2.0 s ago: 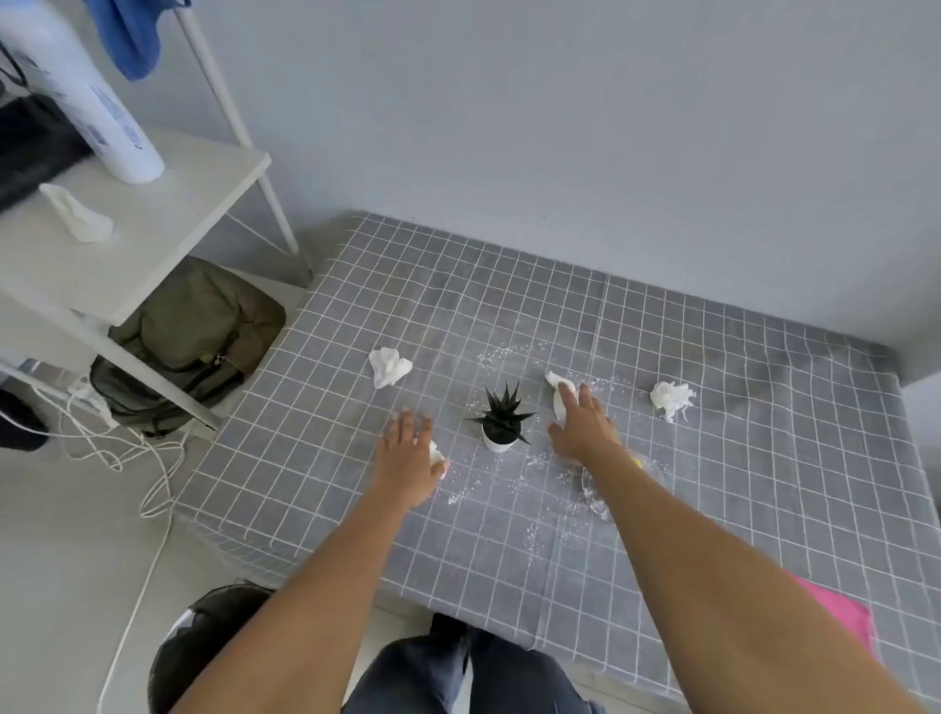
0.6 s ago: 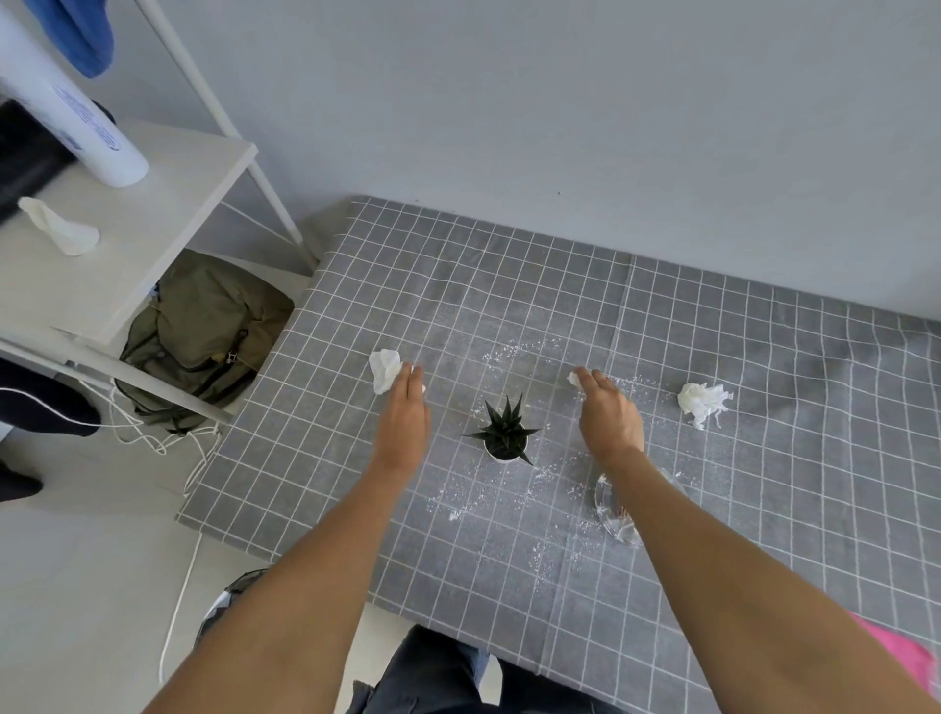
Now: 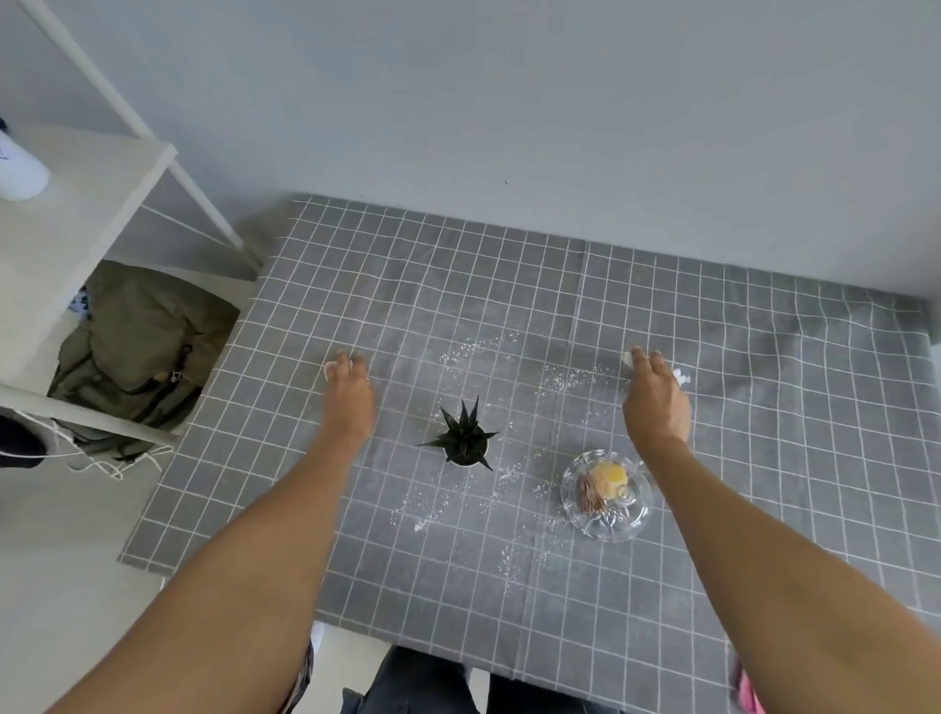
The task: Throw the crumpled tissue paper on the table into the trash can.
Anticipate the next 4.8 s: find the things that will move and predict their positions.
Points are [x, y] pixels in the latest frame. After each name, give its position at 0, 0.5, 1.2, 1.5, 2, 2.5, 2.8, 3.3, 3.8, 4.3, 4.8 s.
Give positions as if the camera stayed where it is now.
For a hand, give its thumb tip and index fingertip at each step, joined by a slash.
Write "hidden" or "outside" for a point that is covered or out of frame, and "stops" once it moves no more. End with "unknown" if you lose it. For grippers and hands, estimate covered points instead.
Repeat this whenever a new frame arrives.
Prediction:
crumpled white tissue: [628, 359] [634, 375] [524, 317] [402, 302] [122, 544] [95, 698] [156, 689] hidden hidden hidden hidden
crumpled white tissue: [329, 368] [334, 371] [294, 371] [177, 408] outside outside outside outside hidden hidden hidden
left hand: [357, 385]/[355, 353] [359, 402]/[353, 361] [333, 406]/[311, 351] [231, 424]/[212, 375] outside outside outside outside outside outside outside
right hand: [649, 395]/[640, 351] [634, 394]/[646, 361] [561, 345]/[530, 302] [453, 329]/[410, 282] [181, 556]/[126, 520] [137, 693]/[92, 672] [183, 687]/[150, 666] [199, 684]/[171, 653] [203, 675]/[173, 647] [87, 693]/[54, 657] outside

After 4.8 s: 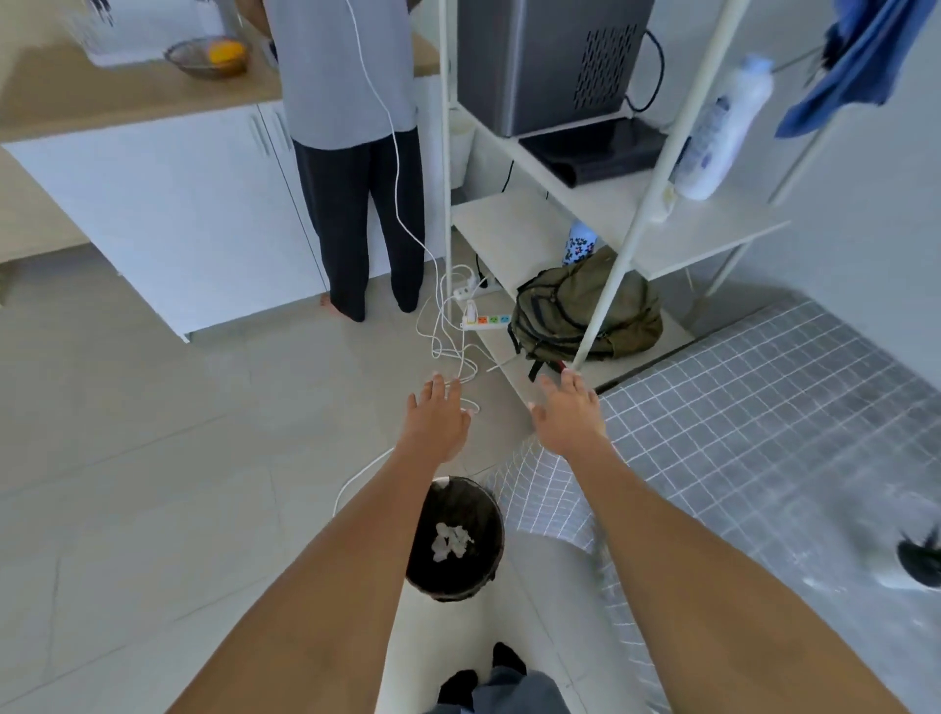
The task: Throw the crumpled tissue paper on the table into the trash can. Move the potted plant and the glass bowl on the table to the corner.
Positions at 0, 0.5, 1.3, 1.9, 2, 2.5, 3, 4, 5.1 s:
small plant in white pot: [915, 564] [915, 564] [915, 564] [915, 564] [915, 564] [917, 562] [927, 562] [805, 438] [753, 390]
glass bowl with food: outside outside outside outside outside outside outside [915, 498] [797, 376]
left hand: [465, 406]/[453, 372] [609, 427]/[601, 384] [918, 671]/[901, 603] [887, 599]/[872, 536] [897, 597]/[873, 528] [926, 595]/[886, 537] [929, 592]/[907, 549] [811, 462]/[788, 434] [768, 404]/[733, 390]
right hand: [536, 400]/[545, 369] [693, 469]/[714, 431] outside outside outside outside outside [869, 503]/outside [768, 392]/[817, 355]

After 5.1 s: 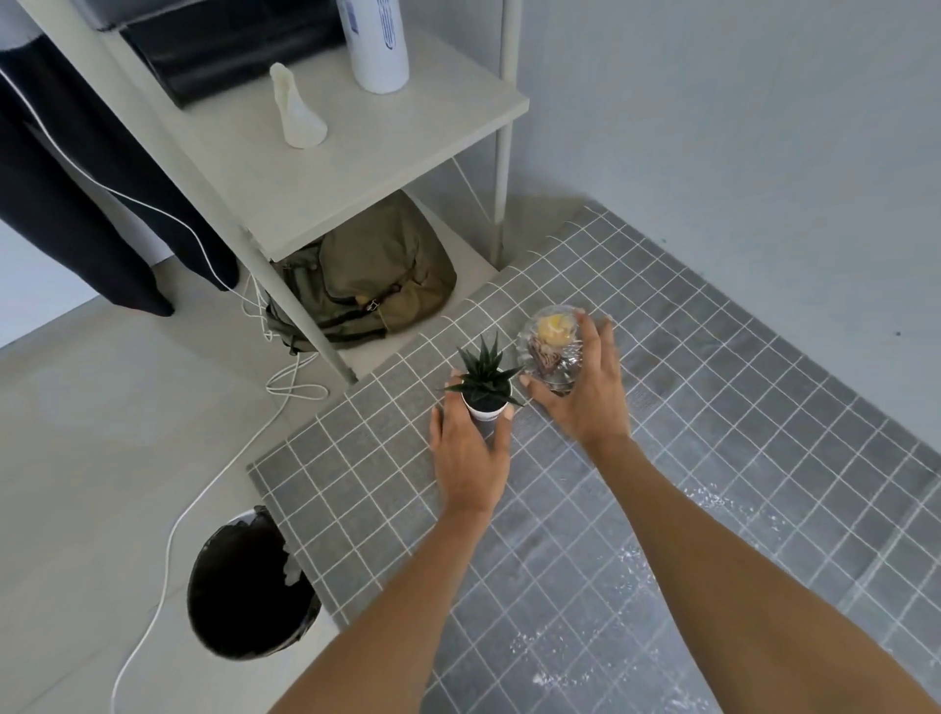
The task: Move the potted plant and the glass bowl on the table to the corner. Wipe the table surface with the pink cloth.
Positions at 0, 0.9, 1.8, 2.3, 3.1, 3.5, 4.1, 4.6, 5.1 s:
pink cloth: outside outside outside outside outside outside outside outside [605, 625]
left hand: [508, 404]/[470, 387] [507, 508]/[470, 445] outside outside outside outside outside [624, 683]/[671, 610] [537, 616]/[582, 564]
right hand: [521, 378]/[579, 310] [623, 499]/[669, 457] outside outside outside outside outside outside outside/[646, 653]

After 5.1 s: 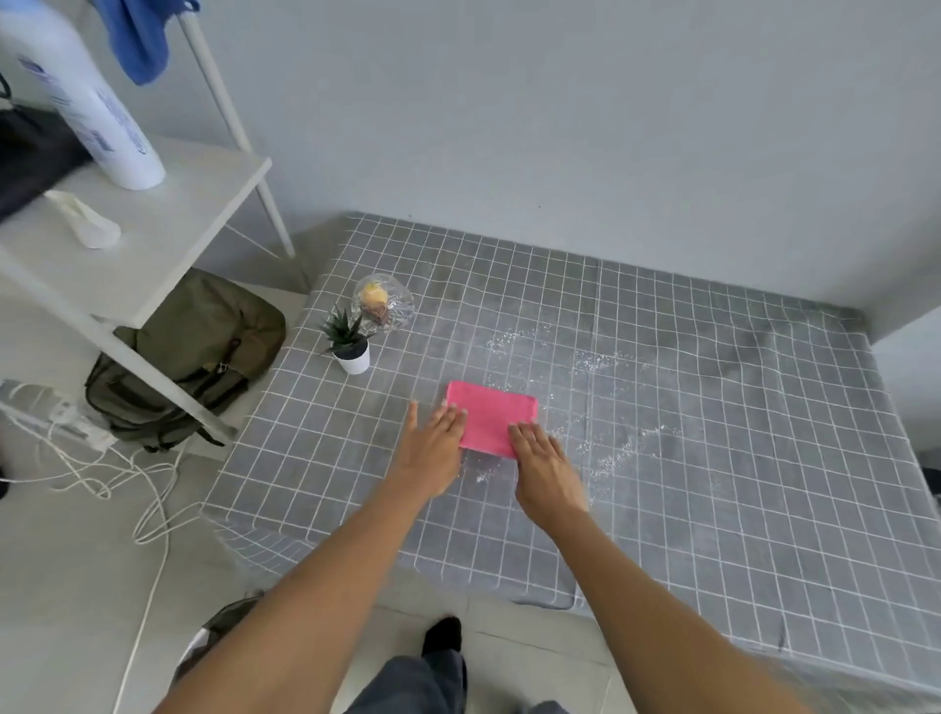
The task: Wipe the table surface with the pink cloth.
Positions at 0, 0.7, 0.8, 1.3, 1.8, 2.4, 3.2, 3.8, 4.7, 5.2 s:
pink cloth: [491, 418] [476, 440] [479, 445] [479, 447] [493, 453] [435, 449] [431, 449] [499, 462] [501, 469] [427, 456]
left hand: [457, 443]/[463, 400] [403, 447]/[404, 397] [406, 420]/[401, 380] [402, 414]/[401, 381] [388, 419]/[392, 384] [370, 419]/[374, 385] [369, 420]/[375, 387] [368, 419]/[373, 385] [330, 427]/[334, 393] [327, 428]/[333, 393]
right hand: [531, 462]/[516, 414] [456, 438]/[486, 401] [439, 430]/[474, 394] [429, 435]/[469, 399] [466, 439]/[485, 402] [407, 436]/[421, 401] [403, 436]/[417, 401] [475, 440]/[502, 410] [477, 442]/[508, 417] [403, 443]/[420, 405]

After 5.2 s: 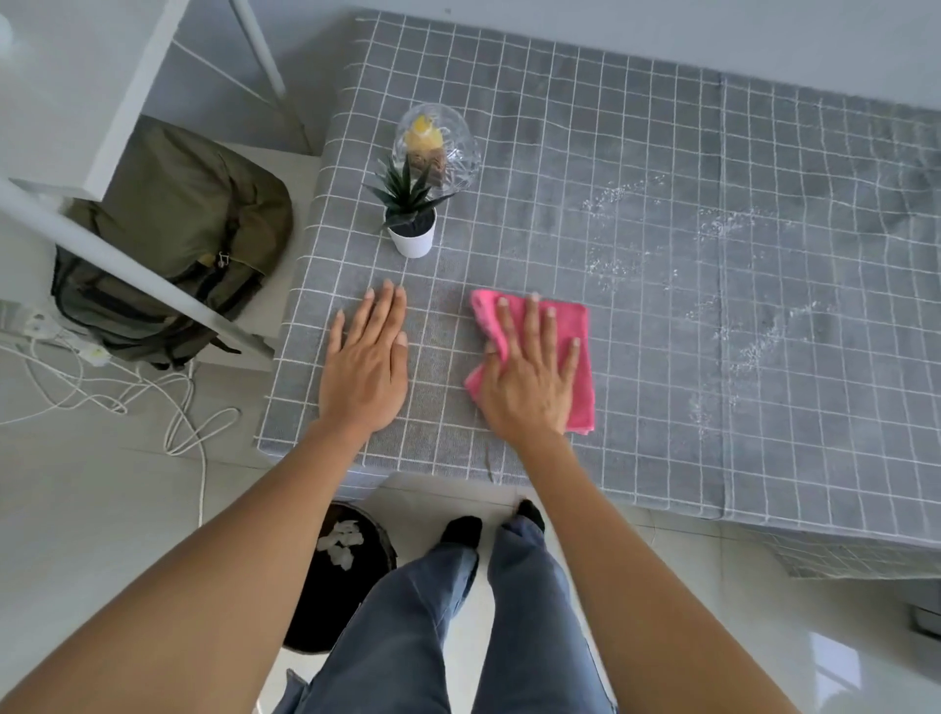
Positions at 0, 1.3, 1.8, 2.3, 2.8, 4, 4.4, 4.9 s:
pink cloth: [532, 361] [535, 377] [613, 376] [622, 377] [745, 396] [615, 390] [767, 395] [675, 385]
left hand: [395, 334]/[393, 287] [396, 334]/[392, 285] [395, 334]/[393, 287] [535, 334]/[531, 289] stops
right hand: [496, 347]/[511, 296] [492, 361]/[517, 311] [574, 359]/[588, 312] [586, 361]/[596, 315] [708, 370]/[735, 331] [578, 381]/[589, 331] [731, 372]/[745, 329] [638, 366]/[659, 319]

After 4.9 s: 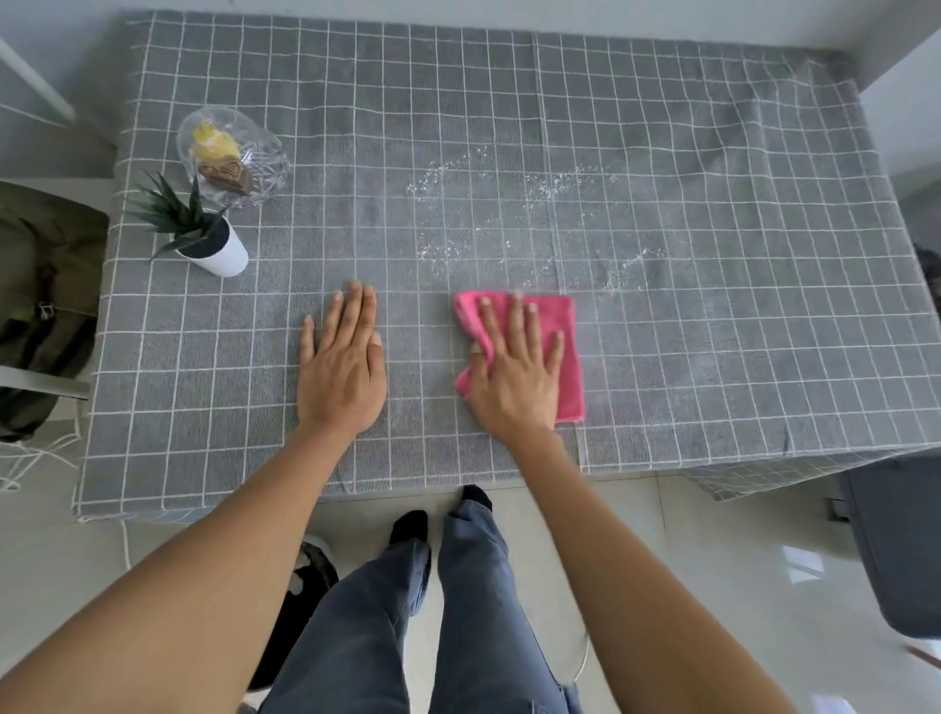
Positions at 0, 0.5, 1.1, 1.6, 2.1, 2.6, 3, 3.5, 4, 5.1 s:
pink cloth: [519, 356] [594, 342] [464, 301] [583, 272] [425, 264] [438, 273] [469, 274] [527, 266] [425, 277] [480, 241]
left hand: [369, 335]/[362, 288] [369, 335]/[362, 289] [339, 241]/[327, 202] stops
right hand: [481, 345]/[493, 295] [558, 329]/[566, 283] [423, 293]/[434, 241] [551, 257]/[571, 211] [382, 254]/[393, 208] [398, 258]/[412, 214] [427, 258]/[446, 216] [496, 256]/[510, 207] [384, 271]/[391, 222] [445, 235]/[447, 188]

